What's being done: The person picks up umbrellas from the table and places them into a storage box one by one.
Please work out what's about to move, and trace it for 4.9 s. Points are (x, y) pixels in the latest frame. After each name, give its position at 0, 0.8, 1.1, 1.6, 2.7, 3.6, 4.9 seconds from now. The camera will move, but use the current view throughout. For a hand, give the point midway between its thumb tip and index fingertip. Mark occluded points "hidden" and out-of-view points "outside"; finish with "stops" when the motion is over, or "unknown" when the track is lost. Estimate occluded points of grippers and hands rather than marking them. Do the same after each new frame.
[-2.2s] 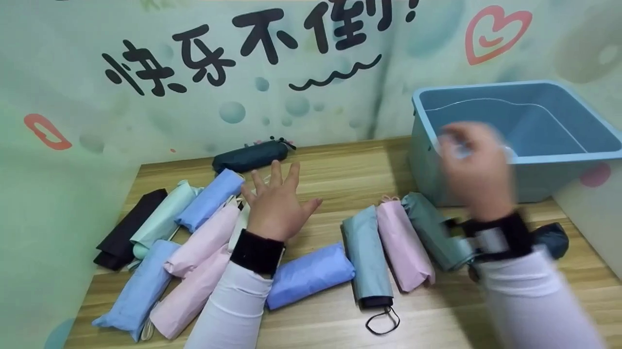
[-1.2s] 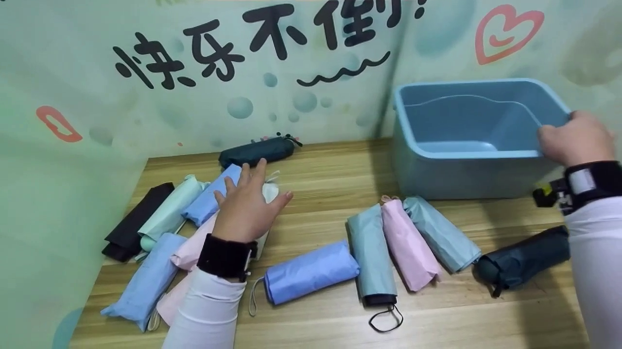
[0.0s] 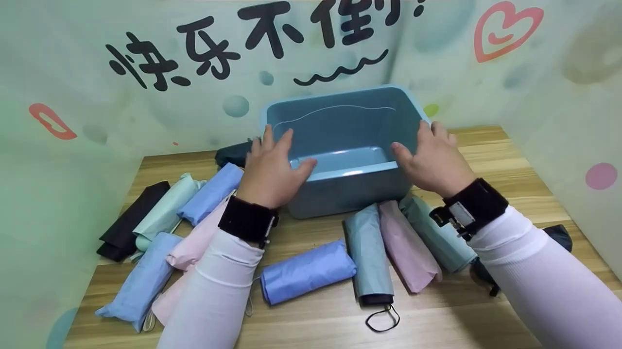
dark teal folded umbrella: (552, 242) (552, 242) (552, 242) (515, 250) (496, 120) (392, 121) (392, 155)
right hand: (408, 126) (494, 172) (522, 210) (492, 213) (491, 110) (395, 114) (387, 132)

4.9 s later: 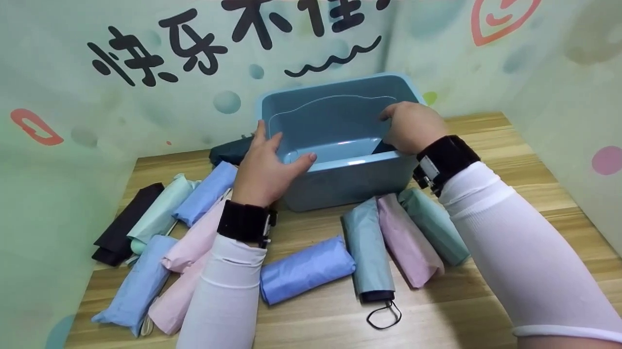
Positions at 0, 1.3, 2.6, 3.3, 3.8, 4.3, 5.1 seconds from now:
dark teal folded umbrella: (385, 145) (379, 151) (365, 150) stops
light teal folded umbrella: (434, 228) (434, 228) (434, 228) (419, 215) (422, 211) (423, 198) (385, 137)
right hand: (382, 122) (380, 142) (412, 136) (425, 201) (427, 197) (424, 188) (388, 129)

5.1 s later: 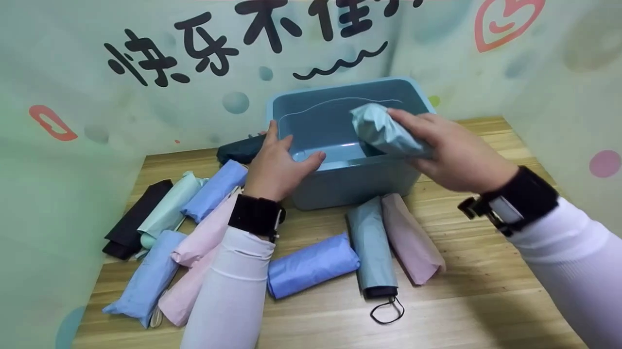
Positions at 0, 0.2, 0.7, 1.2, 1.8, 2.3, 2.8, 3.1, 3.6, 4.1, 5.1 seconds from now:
light teal folded umbrella: (394, 134) (383, 115) (363, 110) (363, 122) (362, 138) (362, 145) (364, 154) (360, 153) hidden hidden hidden
right hand: (395, 129) (381, 111) (371, 112) (373, 121) (370, 130) (370, 131) (371, 136) (372, 130) (371, 126) (370, 117) (403, 187)

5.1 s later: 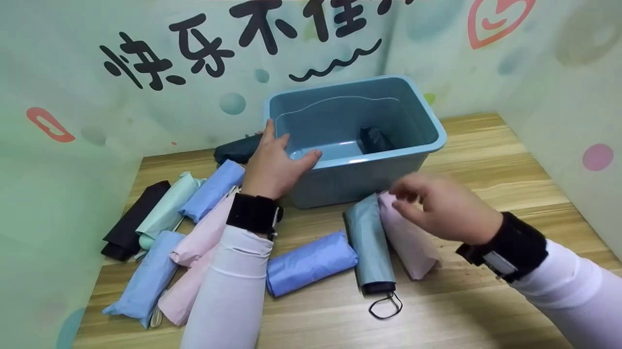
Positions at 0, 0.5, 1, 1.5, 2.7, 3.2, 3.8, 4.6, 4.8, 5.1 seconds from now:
pink folded umbrella: (409, 238) (409, 238) (400, 233) (406, 222) (330, 113) (317, 153) stops
right hand: (393, 194) (397, 226) (392, 220) (404, 214) (338, 113) (327, 138) (338, 146) (331, 146) (332, 148) (331, 142)

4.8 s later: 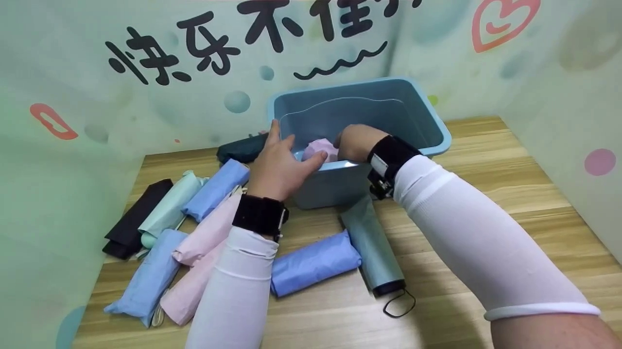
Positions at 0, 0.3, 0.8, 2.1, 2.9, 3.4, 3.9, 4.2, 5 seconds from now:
right hand: (336, 146) (335, 141) (332, 125) (355, 135) (353, 184) (357, 205) (365, 204) (367, 203) (355, 208)

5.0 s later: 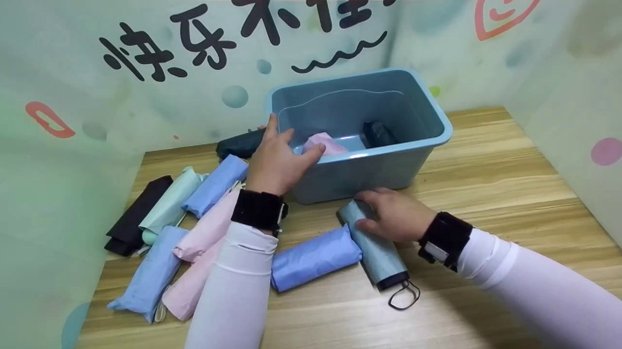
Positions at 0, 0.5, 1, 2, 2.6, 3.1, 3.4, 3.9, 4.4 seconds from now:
gray-green umbrella with black strap: (375, 244) (376, 245) (376, 247) (380, 248) (381, 249) (382, 251) (382, 252) (384, 254) (387, 255)
right hand: (356, 204) (352, 207) (351, 209) (354, 205) (348, 206) (346, 209) (346, 212) (348, 214) (351, 217)

